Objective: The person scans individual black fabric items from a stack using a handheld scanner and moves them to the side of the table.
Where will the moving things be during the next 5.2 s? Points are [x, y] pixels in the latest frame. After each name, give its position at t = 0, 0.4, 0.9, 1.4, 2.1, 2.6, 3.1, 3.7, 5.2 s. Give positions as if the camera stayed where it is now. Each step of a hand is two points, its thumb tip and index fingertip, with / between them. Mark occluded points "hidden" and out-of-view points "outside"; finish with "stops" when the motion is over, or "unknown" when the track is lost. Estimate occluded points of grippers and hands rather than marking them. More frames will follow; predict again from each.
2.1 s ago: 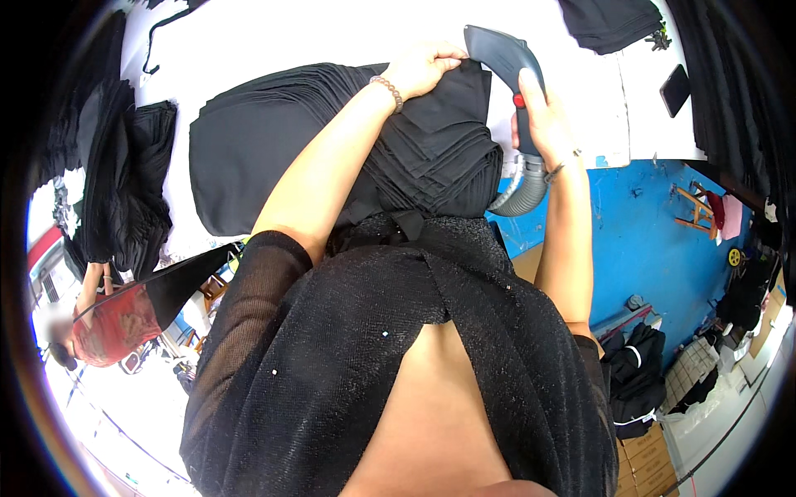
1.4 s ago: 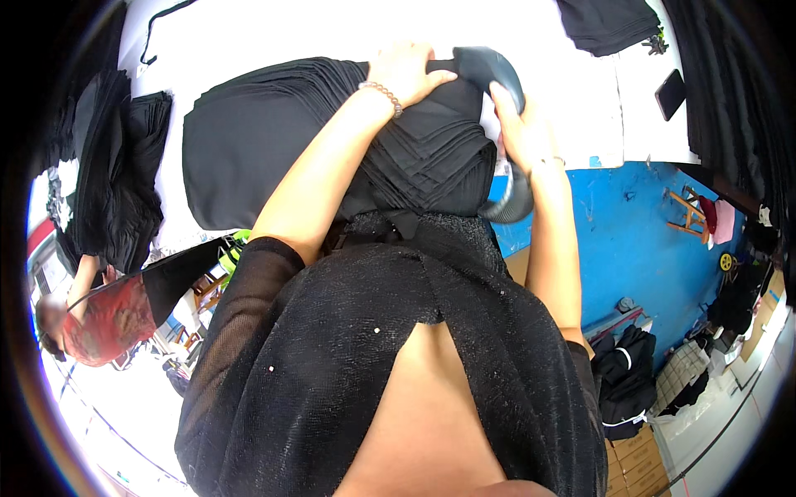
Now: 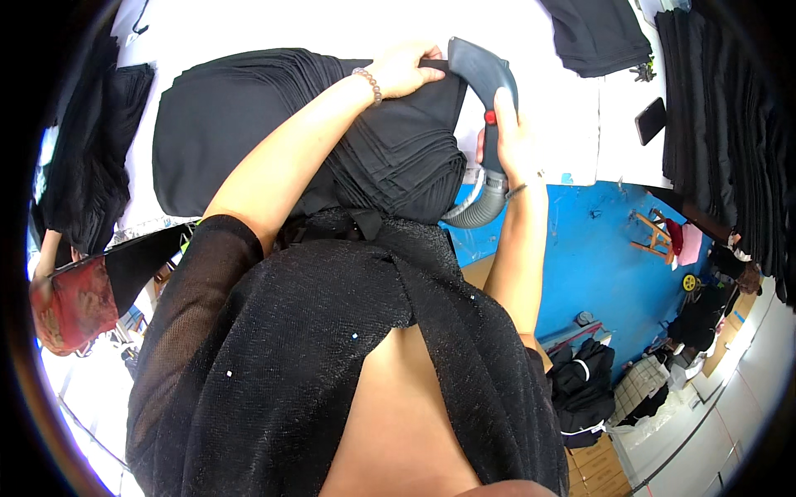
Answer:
dark gray handheld tool with red button and hose: [496, 92] [499, 105] [485, 136] [485, 105] [496, 118] [492, 137] [479, 106] [477, 129] [480, 124]
left hand: [439, 77]/[435, 62] [434, 78]/[429, 73] [428, 78]/[426, 66] [426, 76]/[421, 58] [419, 90]/[415, 89] [405, 90]/[418, 69] [422, 77]/[420, 65] [389, 93]/[398, 80] [378, 105]/[384, 109]
right hand: [498, 94]/[486, 125] [499, 107]/[490, 137] [479, 141]/[479, 166] [481, 109]/[477, 135] [494, 125]/[485, 151] [485, 147]/[483, 167] [469, 112]/[472, 137] [473, 142]/[486, 155] [471, 133]/[479, 158]

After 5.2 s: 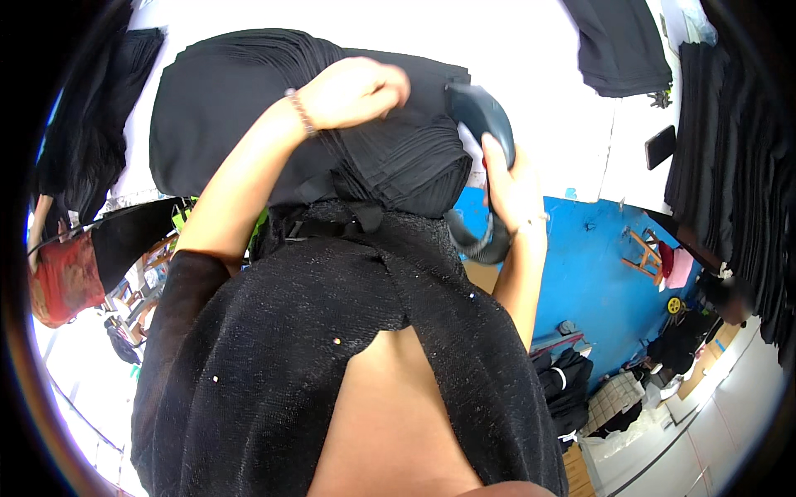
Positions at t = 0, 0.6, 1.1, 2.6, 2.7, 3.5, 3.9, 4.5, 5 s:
dark gray handheld tool with red button and hose: [493, 128] [531, 110] [489, 136] [488, 104] [480, 127] [476, 118] [480, 105] [472, 125] [476, 96]
left hand: [390, 96]/[395, 101] [434, 103]/[429, 59] [432, 101]/[419, 68] [394, 102]/[382, 101] [403, 79]/[392, 76] [403, 64]/[394, 55] [427, 67]/[424, 51] [416, 74]/[403, 64] [425, 71]/[420, 48]
right hand: [483, 137]/[487, 162] [513, 122]/[517, 141] [478, 146]/[487, 161] [477, 113]/[482, 140] [469, 137]/[480, 155] [466, 129]/[478, 145] [468, 112]/[472, 137] [462, 127]/[476, 144] [462, 103]/[470, 125]

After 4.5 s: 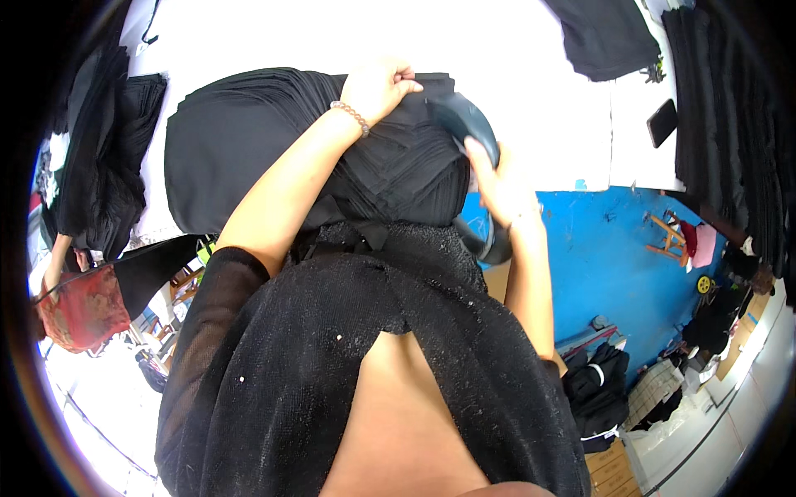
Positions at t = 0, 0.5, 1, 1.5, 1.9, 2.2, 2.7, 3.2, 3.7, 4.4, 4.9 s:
dark gray handheld tool with red button and hose: [476, 133] [476, 104] [478, 141] [478, 101] [479, 104] [514, 109] [503, 139] [528, 144] [519, 138] [495, 127] [493, 113]
left hand: [417, 91]/[404, 82] [425, 87]/[417, 65] [414, 88]/[415, 82] [421, 88]/[418, 75] [419, 87]/[415, 79] [429, 76]/[418, 68] [424, 90]/[426, 89] [437, 90]/[420, 78] [444, 87]/[447, 83] [435, 86]/[435, 82] [431, 88]/[429, 78]
right hand: [467, 136]/[484, 151] [464, 113]/[475, 134] [471, 148]/[480, 162] [471, 115]/[475, 137] [471, 117]/[475, 140] [509, 120]/[502, 142] [505, 151]/[505, 171] [532, 158]/[524, 175] [526, 147]/[509, 166] [503, 132]/[494, 152] [487, 121]/[488, 143]

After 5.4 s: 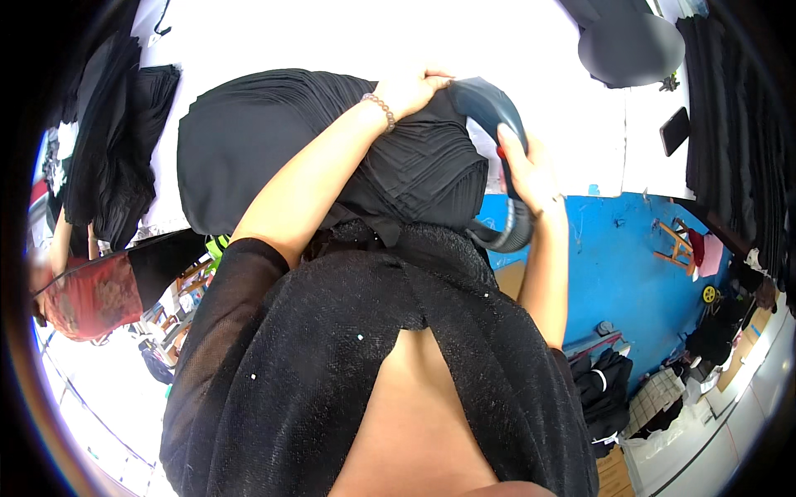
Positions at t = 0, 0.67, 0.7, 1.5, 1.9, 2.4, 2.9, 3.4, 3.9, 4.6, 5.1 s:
dark gray handheld tool with red button and hose: [501, 119] [501, 114] [509, 108] [494, 141] [496, 135] [511, 95] [523, 140] [447, 142] [506, 96] [510, 110] [502, 128]
left hand: [451, 83]/[451, 79] [448, 83]/[448, 80] [449, 83]/[450, 79] [421, 97]/[419, 81] [437, 94]/[433, 78] [445, 79]/[447, 75] [403, 120]/[404, 122] [412, 79]/[412, 78] [444, 89]/[446, 85] [430, 89]/[433, 83] [435, 111]/[424, 80]
right hand: [518, 130]/[513, 153] [506, 122]/[499, 147] [515, 121]/[505, 146] [485, 140]/[501, 154] [489, 132]/[500, 151] [513, 107]/[505, 133] [515, 155]/[521, 167] [448, 160]/[474, 168] [508, 114]/[503, 138] [507, 123]/[503, 144] [502, 134]/[504, 149]

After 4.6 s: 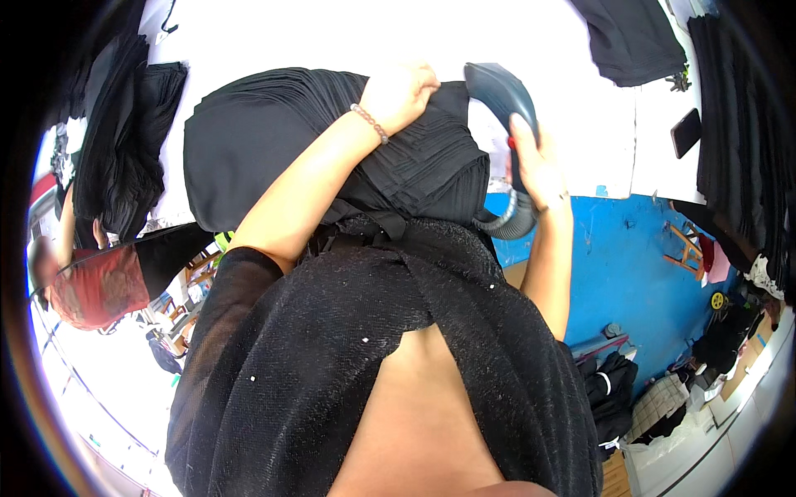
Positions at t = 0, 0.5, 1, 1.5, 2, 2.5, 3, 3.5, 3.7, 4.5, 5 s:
dark gray handheld tool with red button and hose: [514, 107] [505, 124] [572, 142] [535, 125] [545, 120] [529, 133] [560, 150] [533, 131] [555, 150] [525, 139] [524, 112]
stack of black fabric garments: [335, 149] [335, 148] [360, 138] [363, 134] [354, 132] [354, 130] [358, 134] [357, 132] [356, 134] [359, 140] [353, 134]
left hand: [432, 85]/[435, 79] [438, 107]/[427, 75] [465, 80]/[459, 71] [475, 104]/[475, 100] [466, 91]/[462, 75] [479, 90]/[480, 85] [466, 98]/[459, 94] [484, 94]/[485, 86] [481, 95]/[484, 90] [447, 133]/[443, 125] [475, 90]/[474, 83]
right hand: [510, 119]/[506, 141] [504, 131]/[508, 147] [572, 155]/[556, 172] [538, 143]/[529, 166] [534, 131]/[533, 152] [540, 143]/[532, 163] [555, 157]/[542, 173] [541, 145]/[530, 164] [555, 153]/[540, 169] [529, 152]/[525, 170] [527, 131]/[520, 150]

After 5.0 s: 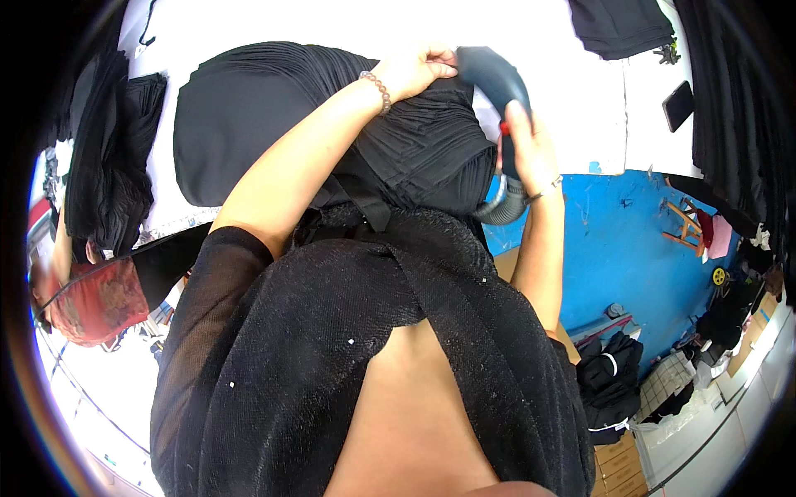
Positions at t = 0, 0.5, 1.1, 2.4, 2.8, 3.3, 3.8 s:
dark gray handheld tool with red button and hose: [506, 91] [532, 124] [547, 102] [497, 111] [570, 160] [572, 169] [572, 194]
stack of black fabric garments: [332, 128] [334, 130] [332, 131] [325, 134] [331, 124] [349, 113] [366, 123]
left hand: [454, 73]/[453, 66] [438, 86]/[436, 82] [440, 87]/[441, 72] [431, 67]/[436, 75] [306, 102]/[343, 143] [396, 83]/[403, 16] [393, 114]/[424, 93]
right hand: [510, 110]/[505, 130] [529, 128]/[520, 148] [550, 116]/[532, 135] [506, 125]/[500, 146] [575, 173]/[562, 190] [573, 184]/[556, 196] [577, 208]/[559, 211]

